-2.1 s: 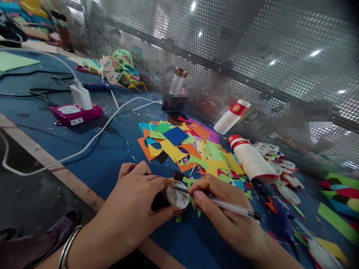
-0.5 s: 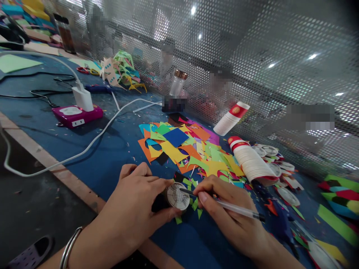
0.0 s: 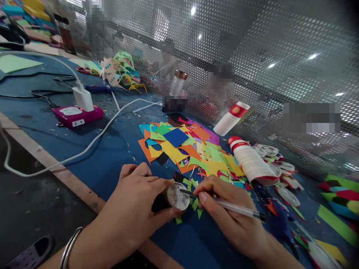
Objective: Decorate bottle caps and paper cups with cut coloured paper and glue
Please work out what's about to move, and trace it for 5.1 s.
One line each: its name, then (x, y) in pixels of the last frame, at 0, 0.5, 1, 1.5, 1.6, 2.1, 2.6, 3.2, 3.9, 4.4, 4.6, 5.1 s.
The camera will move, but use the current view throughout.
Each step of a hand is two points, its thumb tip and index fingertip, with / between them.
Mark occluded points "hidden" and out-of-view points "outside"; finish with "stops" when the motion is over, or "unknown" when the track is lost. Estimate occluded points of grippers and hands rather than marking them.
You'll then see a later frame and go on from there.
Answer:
round bottle cap with crosshatched white top: (178, 197) (178, 197) (178, 196) (178, 197) (178, 197) (181, 198) (180, 198) (176, 204) stops
clear pen with black tip: (222, 204) (219, 202) (217, 202) (219, 205) (219, 205) (235, 202) (234, 201) (229, 210) (219, 209) (217, 211) (220, 213) (219, 214)
left hand: (181, 211)/(173, 197) (180, 209)/(173, 195) (180, 208)/(174, 193) (181, 209)/(173, 194) (180, 210)/(173, 194) (173, 207)/(177, 182) (183, 210)/(180, 190) (171, 216)/(171, 188) (170, 212)/(166, 198) (170, 214)/(163, 205) stops
right hand: (202, 190)/(196, 200) (200, 189)/(194, 198) (198, 190)/(192, 199) (198, 192)/(193, 202) (199, 193)/(193, 202) (211, 187)/(202, 188) (213, 186)/(205, 187) (207, 196)/(200, 202) (199, 197)/(191, 205) (196, 199)/(189, 205) (198, 199)/(191, 208) (198, 200)/(190, 208)

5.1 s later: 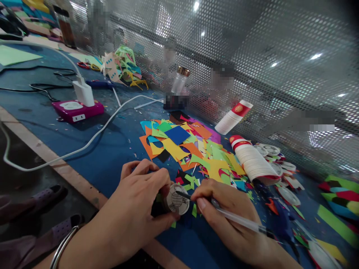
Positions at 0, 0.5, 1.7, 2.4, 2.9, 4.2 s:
left hand: (170, 210)/(165, 201) (172, 210)/(166, 201) (175, 214)/(159, 215) stops

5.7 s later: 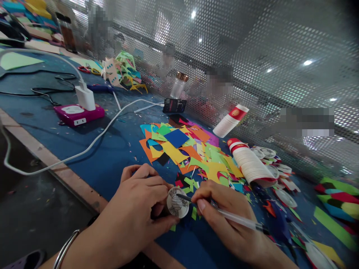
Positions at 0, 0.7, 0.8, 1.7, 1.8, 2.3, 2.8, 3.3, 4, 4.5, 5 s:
round bottle cap with crosshatched white top: (178, 203) (178, 203) (178, 203) (178, 198) (178, 194) (177, 197) stops
clear pen with black tip: (222, 212) (221, 212) (219, 211) (237, 209) (243, 203) (230, 195) (219, 206) (219, 207) (218, 207) (214, 207) (213, 208)
left hand: (176, 217)/(159, 217) (176, 216)/(159, 215) (177, 217)/(158, 215) (176, 211)/(158, 211) (175, 207)/(158, 208) (173, 209)/(160, 210) (172, 210)/(164, 210) (172, 210)/(163, 209) (173, 210)/(164, 211) stops
right hand: (202, 198)/(195, 208) (200, 197)/(192, 206) (199, 197)/(191, 205) (214, 190)/(204, 193) (219, 182)/(209, 182) (205, 181)/(197, 179) (196, 192)/(189, 204) (196, 195)/(189, 207) (194, 195)/(187, 205) (192, 195)/(187, 206) (191, 197)/(182, 204)

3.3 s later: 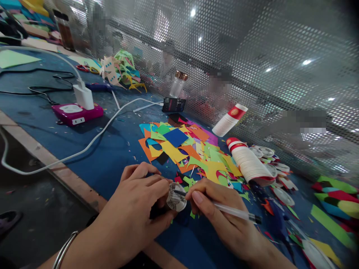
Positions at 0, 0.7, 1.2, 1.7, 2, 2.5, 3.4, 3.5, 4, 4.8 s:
right hand: (194, 194)/(187, 206) (193, 194)/(185, 204) (191, 194)/(185, 205) (190, 195)/(181, 203) (189, 197)/(180, 204) (192, 191)/(186, 202) (193, 193)/(187, 203) (194, 193)/(187, 203) (196, 192)/(191, 205) (195, 192)/(189, 204)

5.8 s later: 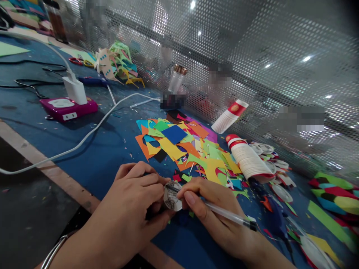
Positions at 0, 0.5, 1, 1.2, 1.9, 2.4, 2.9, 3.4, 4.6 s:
clear pen with black tip: (210, 205) (212, 206) (212, 205) (211, 204) (219, 205) (217, 209) (221, 206) (228, 210) (216, 205)
right hand: (187, 194)/(178, 201) (189, 195)/(183, 205) (190, 193)/(185, 203) (190, 193)/(185, 203) (194, 190)/(187, 203) (191, 195)/(182, 206) (196, 189)/(189, 204) (200, 193)/(195, 210) (192, 191)/(185, 205)

